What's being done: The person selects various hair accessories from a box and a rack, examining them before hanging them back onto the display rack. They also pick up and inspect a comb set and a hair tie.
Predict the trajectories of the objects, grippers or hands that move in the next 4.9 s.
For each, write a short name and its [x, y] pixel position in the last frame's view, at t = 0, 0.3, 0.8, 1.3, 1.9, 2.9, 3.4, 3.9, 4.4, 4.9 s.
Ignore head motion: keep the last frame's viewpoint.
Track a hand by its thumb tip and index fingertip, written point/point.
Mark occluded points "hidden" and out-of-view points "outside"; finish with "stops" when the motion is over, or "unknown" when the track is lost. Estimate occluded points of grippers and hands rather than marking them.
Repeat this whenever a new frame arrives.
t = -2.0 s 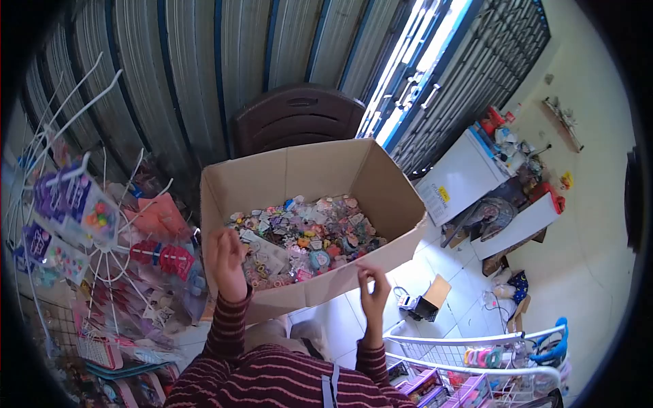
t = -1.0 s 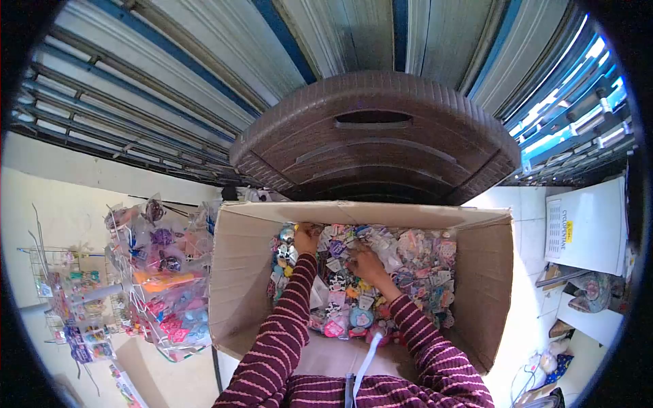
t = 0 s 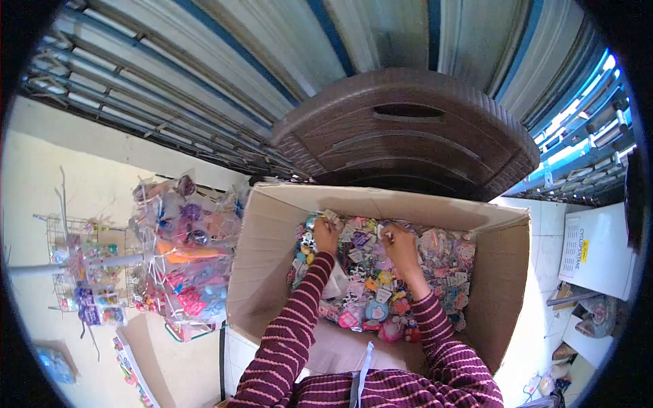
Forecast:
purple bead charm on white card: [382, 234] [358, 242] outside [132, 396] [133, 338] [93, 305] [92, 303] [92, 302] [92, 298] [89, 296]
pink charm on white card: [331, 218] [324, 230] [181, 382] [181, 406] [158, 365] [123, 326] [120, 317] [119, 315] [119, 314] [111, 312]
left hand: [331, 222]/[327, 221] [321, 237]/[317, 237] [181, 390]/[180, 381] outside/[185, 407] [159, 369]/[161, 367] [124, 328]/[124, 328] [120, 319]/[121, 319] [120, 317]/[120, 317] [119, 316]/[120, 315] [114, 314]/[114, 313]
right hand: [387, 238]/[383, 232] [372, 241]/[371, 225] outside [131, 389]/[126, 383] [134, 336]/[129, 330] [95, 304]/[92, 301] [94, 302]/[91, 298] [95, 301]/[91, 297] [94, 296]/[90, 294] [106, 309]/[105, 305]

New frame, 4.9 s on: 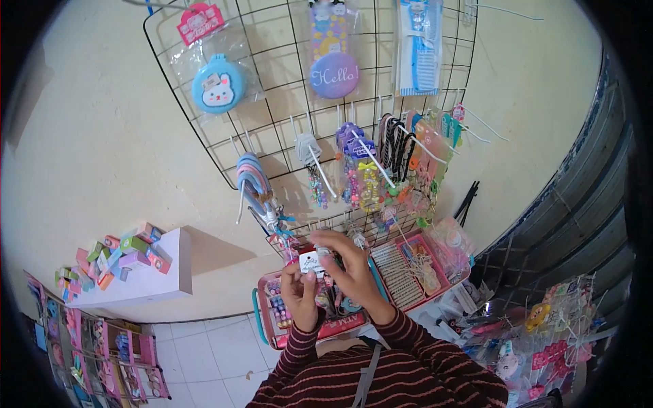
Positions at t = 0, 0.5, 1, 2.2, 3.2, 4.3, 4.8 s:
pink charm on white card: [312, 264] [340, 222] [320, 178] hidden hidden hidden hidden
left hand: [308, 272]/[303, 267] [335, 272]/[332, 264] [333, 263]/[335, 256] unknown
right hand: [323, 255]/[323, 234] [344, 225]/[335, 218] [327, 178]/[319, 175] unknown

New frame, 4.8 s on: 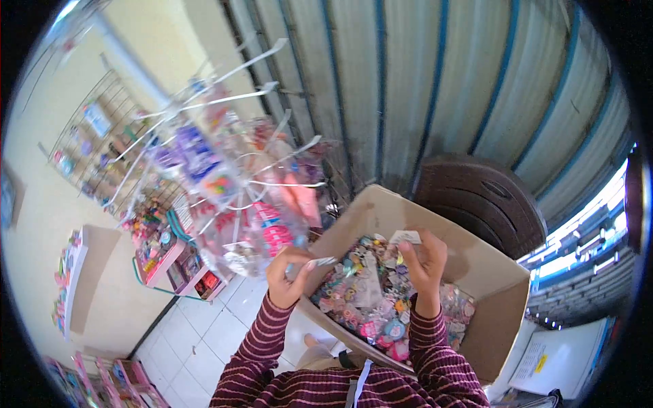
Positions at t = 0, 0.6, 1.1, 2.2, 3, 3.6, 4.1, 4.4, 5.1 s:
beaded charm on white card: [404, 240] [85, 306] [110, 262] [98, 191] [94, 173] [92, 171] [92, 171] [92, 171] hidden
green charm on white card: [321, 263] [124, 334] [114, 327] [98, 228] [95, 215] [95, 198] [94, 182] [94, 184] [91, 172]
left hand: [311, 262]/[307, 260] [124, 334]/[128, 334] [119, 333]/[121, 331] [103, 228]/[102, 229] [100, 216]/[98, 216] [101, 201]/[94, 196] [104, 201]/[102, 197] [107, 203]/[106, 200] [118, 210]/[121, 207]
right hand: [398, 242]/[404, 235] [97, 313]/[94, 304] [113, 262]/[115, 262] [100, 191]/[102, 193] [95, 174]/[97, 177] [99, 197]/[100, 195] [91, 179]/[92, 175] [92, 180]/[91, 178] [111, 197]/[111, 183]

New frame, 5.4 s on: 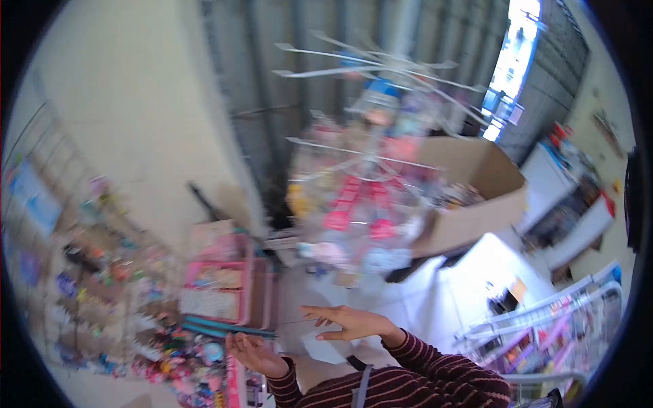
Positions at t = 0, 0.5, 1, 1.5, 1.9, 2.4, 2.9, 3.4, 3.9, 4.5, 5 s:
purple-topped packet of silver accessories: hidden hidden hidden hidden hidden [434, 191] [454, 154] [494, 126] [471, 255] [283, 349] [163, 331]
yellow-green charm on white card: hidden hidden hidden hidden hidden [419, 197] [442, 154] [472, 171] [447, 333] outside [203, 403]
left hand: [244, 341]/[230, 333] [443, 275]/[437, 265] [477, 186]/[477, 181] [431, 180]/[427, 176] [423, 202]/[415, 195] [423, 194]/[418, 193] [447, 152]/[444, 151] [483, 157]/[474, 153] [462, 330]/[456, 341] outside [206, 407]/[195, 407]
right hand: [320, 340]/[303, 304] [469, 287]/[467, 272] [499, 188]/[498, 179] [453, 173]/[449, 171] [438, 191]/[434, 187] [436, 189]/[433, 186] [455, 148]/[453, 147] [493, 117]/[492, 113] [471, 237]/[468, 240] [281, 350]/[255, 341] [158, 328]/[141, 314]

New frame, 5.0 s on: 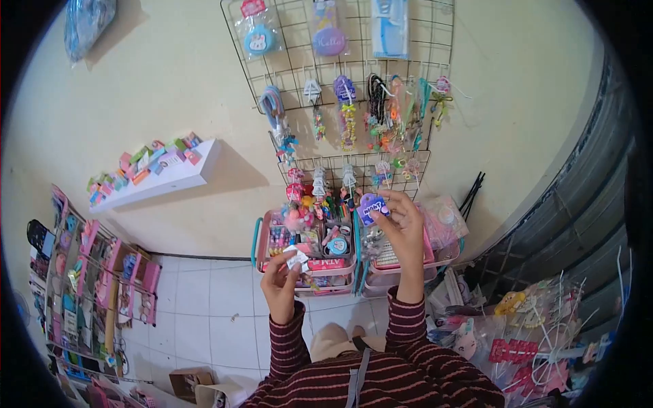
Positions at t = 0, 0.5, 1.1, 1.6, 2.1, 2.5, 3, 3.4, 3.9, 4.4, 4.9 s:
purple-topped packet of silver accessories: [371, 218] [359, 160] [354, 123] [345, 96] [345, 95] [345, 95] [345, 95] [345, 95] [345, 95] hidden hidden
yellow-green charm on white card: [297, 260] [304, 174] [310, 117] [312, 117] [316, 119] [320, 121] [315, 101] [312, 102] hidden hidden hidden
left hand: [297, 267]/[292, 254] [301, 175]/[296, 164] [303, 114]/[303, 103] [304, 114]/[303, 100] [309, 114]/[306, 102] [311, 112]/[310, 99] [312, 100]/[309, 85] [325, 139]/[310, 125] [366, 264]/[363, 245] outside unknown
right hand: [375, 214]/[381, 192] [361, 154]/[370, 144] [358, 116]/[365, 107] [349, 92]/[354, 89] [329, 126]/[335, 117] [321, 122]/[323, 130] [318, 108]/[320, 113] [335, 167]/[339, 160] [399, 326]/[403, 320] outside unknown

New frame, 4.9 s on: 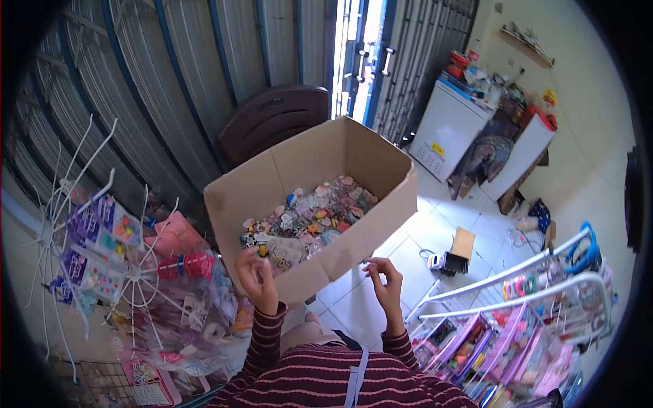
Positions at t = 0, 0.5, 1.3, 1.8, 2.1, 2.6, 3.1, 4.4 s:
purple-topped packet of yellow accessories: hidden hidden [307, 216] [309, 203] [293, 170] [282, 231] outside hidden
pink comb packet with cow-print header: hidden hidden [298, 227] [287, 186] [286, 186] [270, 375] outside hidden
left hand: [265, 262]/[253, 251] [284, 200]/[278, 194] [306, 224]/[299, 230] [280, 181]/[277, 183] [269, 190]/[267, 194] [262, 402]/[270, 403] outside unknown
right hand: [372, 266]/[370, 260] [325, 162]/[320, 159] [309, 218]/[308, 208] [304, 196]/[303, 196] [286, 163]/[286, 164] [245, 203]/[238, 196] outside unknown

